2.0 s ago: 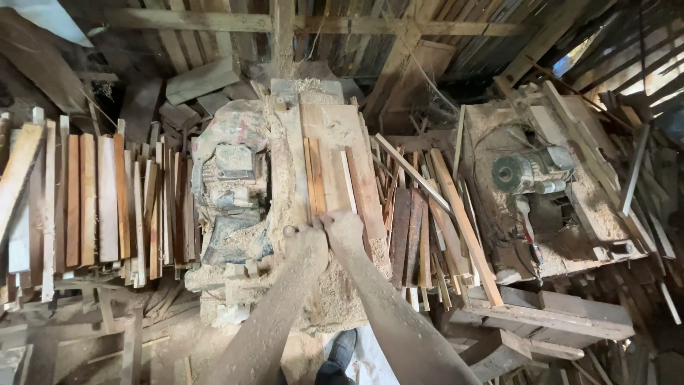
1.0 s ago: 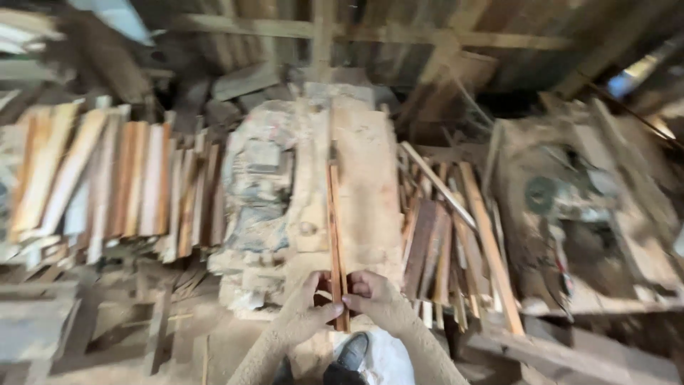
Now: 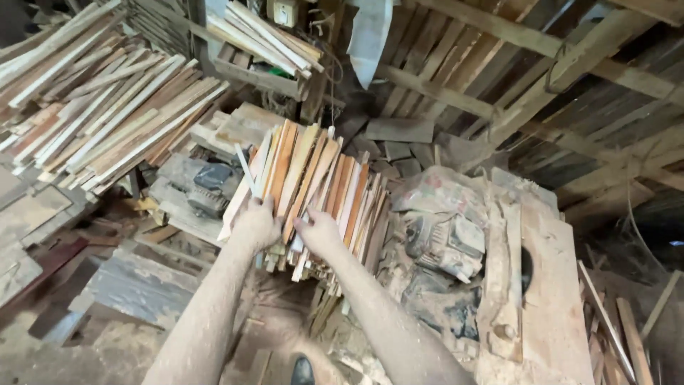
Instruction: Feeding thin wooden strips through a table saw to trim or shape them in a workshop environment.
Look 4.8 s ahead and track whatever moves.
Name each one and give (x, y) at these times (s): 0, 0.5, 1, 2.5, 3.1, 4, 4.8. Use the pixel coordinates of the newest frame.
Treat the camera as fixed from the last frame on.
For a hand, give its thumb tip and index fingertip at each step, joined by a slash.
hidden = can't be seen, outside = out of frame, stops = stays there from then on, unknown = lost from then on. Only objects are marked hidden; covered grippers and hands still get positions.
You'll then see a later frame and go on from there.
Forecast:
yellow-brown wooden strip: hidden hidden hidden hidden outside (592, 377) outside
dark reddish-brown plank: (548, 363) (548, 363) (548, 363) (548, 363) (544, 334) (561, 348) (561, 348)
narrow dark brown plank: hidden hidden hidden hidden outside (559, 363) (559, 363)
whitish wooden strip: hidden hidden hidden (562, 348) outside hidden hidden
left hand: (282, 219)/(272, 202) (334, 238)/(324, 222) (528, 353)/(525, 332) outside/(564, 378) outside/(580, 370) outside outside
right hand: (293, 219)/(305, 209) (336, 240)/(343, 226) (541, 334)/(538, 320) (542, 378)/(546, 382) outside outside outside

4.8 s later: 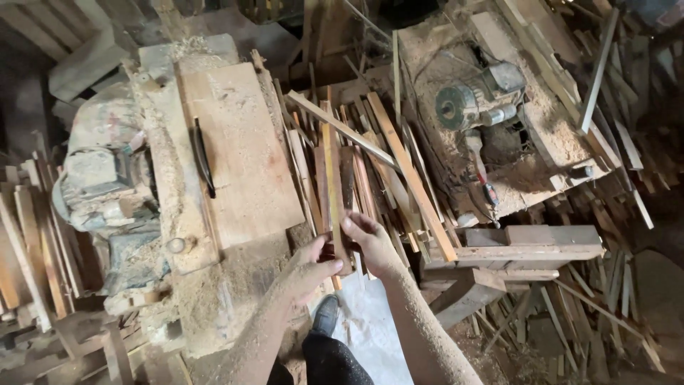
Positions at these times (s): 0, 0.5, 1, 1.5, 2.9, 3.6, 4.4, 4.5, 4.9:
yellow-brown wooden strip: (332, 203) (276, 226) (224, 270) (226, 242) (220, 188) (203, 243) (231, 277) (231, 276) (223, 254)
left hand: (339, 264)/(336, 234) (314, 312)/(303, 284) (267, 347)/(248, 321) (254, 337)/(244, 280) (257, 264)/(256, 251) (225, 317)/(224, 305) (258, 340)/(265, 322) (258, 345)/(251, 313) (258, 357)/(238, 295)
right hand: (336, 221)/(341, 213) (278, 238)/(291, 252) (217, 261)/(223, 276) (212, 240)/(224, 256) (204, 220)/(209, 221) (218, 269)/(219, 286) (216, 271)/(227, 256) (216, 270)/(228, 259) (205, 245)/(223, 248)

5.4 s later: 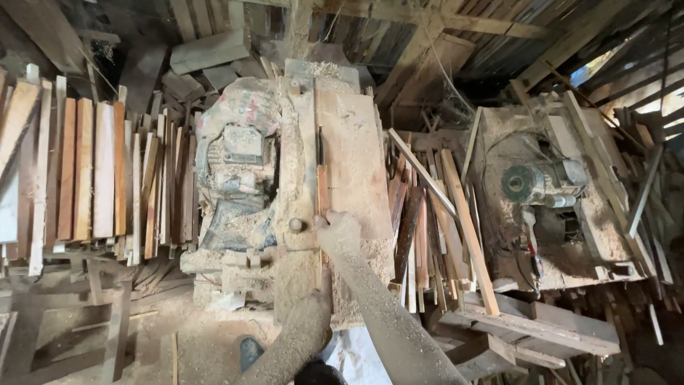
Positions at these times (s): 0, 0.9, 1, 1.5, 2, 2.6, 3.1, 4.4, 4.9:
yellow-brown wooden strip: (324, 225) (324, 192) (322, 189) (323, 177) (332, 279) (397, 242) (155, 207) (69, 175) (69, 175)
left hand: (320, 322)/(327, 268) (325, 266)/(324, 255) (323, 262)/(325, 243) (323, 240)/(321, 239) (336, 329)/(332, 322) (384, 302)/(389, 285) (182, 286)/(172, 268) (314, 247)/(320, 230) (404, 262)/(395, 243)
right hand: (320, 218)/(321, 225) (321, 218)/(323, 216) (318, 214)/(320, 212) (320, 197)/(322, 197) (334, 296)/(346, 310) (389, 263)/(402, 279) (172, 239)/(165, 235) (315, 221)/(316, 212) (385, 242)/(396, 239)

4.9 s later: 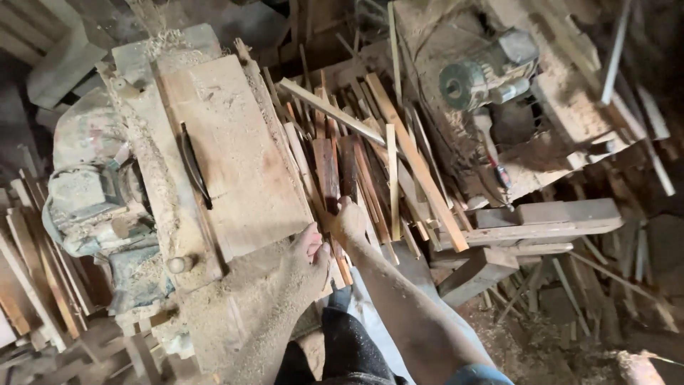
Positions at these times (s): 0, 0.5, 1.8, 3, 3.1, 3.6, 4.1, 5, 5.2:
dark reddish-brown plank: (327, 182) (364, 171) (370, 188) stops
pale wooden slat: hidden hidden (348, 213) (227, 281) (228, 278) (216, 246) (211, 204) (208, 297) (223, 260)
left hand: (328, 243)/(316, 223) (317, 240)/(310, 221) (352, 240)/(345, 239) (259, 358)/(240, 331) (266, 365)/(236, 319) (248, 334)/(238, 290) (239, 276)/(237, 241) (202, 347)/(203, 341) (241, 341)/(250, 328)
right hand: (321, 213)/(337, 203) (362, 201)/(372, 191) (374, 238)/(358, 245) (222, 257)/(220, 259) (224, 251)/(222, 253) (230, 259)/(233, 272) (223, 229)/(226, 225) (248, 281)/(198, 270) (217, 263)/(229, 267)

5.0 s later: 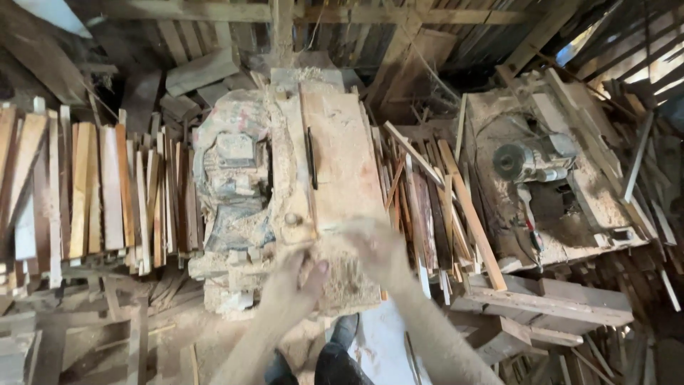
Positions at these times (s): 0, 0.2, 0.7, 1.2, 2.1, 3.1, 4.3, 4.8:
pale wooden slat: (333, 233) (339, 216) (322, 238) (319, 209) (323, 251) (54, 181) hidden hidden
thin reddish stick: (394, 184) (394, 184) (394, 184) (394, 184) (394, 184) (394, 184) (394, 184) (383, 200)
left hand: (323, 267)/(320, 265) (331, 285)/(335, 281) (327, 331)/(323, 272) (324, 279)/(325, 243) (329, 309)/(323, 303) (65, 236)/(46, 228) (384, 231)/(375, 216) (389, 233)/(380, 219)
right hand: (359, 233)/(332, 211) (339, 215)/(345, 221) (320, 226)/(321, 221) (326, 239)/(327, 250) (331, 284)/(333, 292) (82, 213)/(92, 211) (394, 237)/(393, 234) (370, 248)/(371, 248)

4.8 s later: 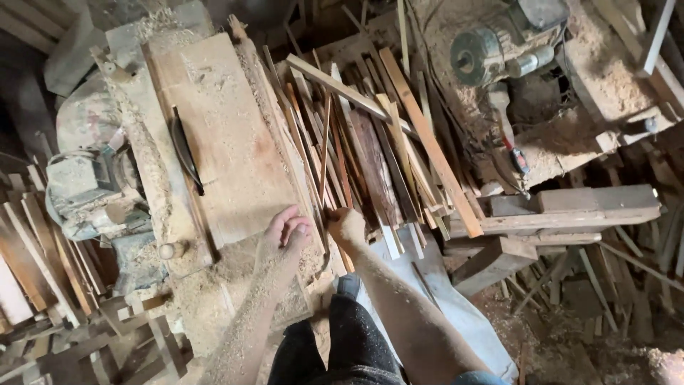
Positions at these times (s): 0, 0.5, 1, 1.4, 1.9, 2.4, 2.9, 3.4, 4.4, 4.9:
dark reddish-brown plank: (374, 171) (374, 171) (374, 171) (374, 171) (374, 171) (374, 171) (374, 171) (372, 163) (357, 169) (348, 165)
long orange wooden plank: (431, 142) (431, 142) (431, 142) (431, 142) (431, 142) (431, 142) (431, 142) (431, 142) (431, 142) (414, 120)
thin reddish stick: (325, 155) (356, 153) hidden hidden hidden hidden hidden hidden hidden hidden
brown wooden strip: hidden hidden (315, 179) (326, 180) (329, 166) (329, 166) (329, 166) (329, 166) hidden hidden
left hand: (302, 223)/(295, 203) (318, 223)/(313, 208) (309, 221)/(306, 204) (311, 220)/(308, 205) (312, 224)/(308, 208) (310, 226)/(307, 210) (309, 227)/(308, 212) (311, 228)/(310, 213) (340, 220)/(334, 210) (358, 217)/(339, 212)
right hand: (323, 217)/(327, 214) (363, 195)/(368, 194) (343, 249)/(344, 259) (340, 250)/(342, 261) (342, 242)/(351, 246) (325, 211)/(325, 210) (344, 227)/(347, 241) (370, 218)/(384, 196) (344, 242)/(361, 208) (413, 189)/(426, 165)

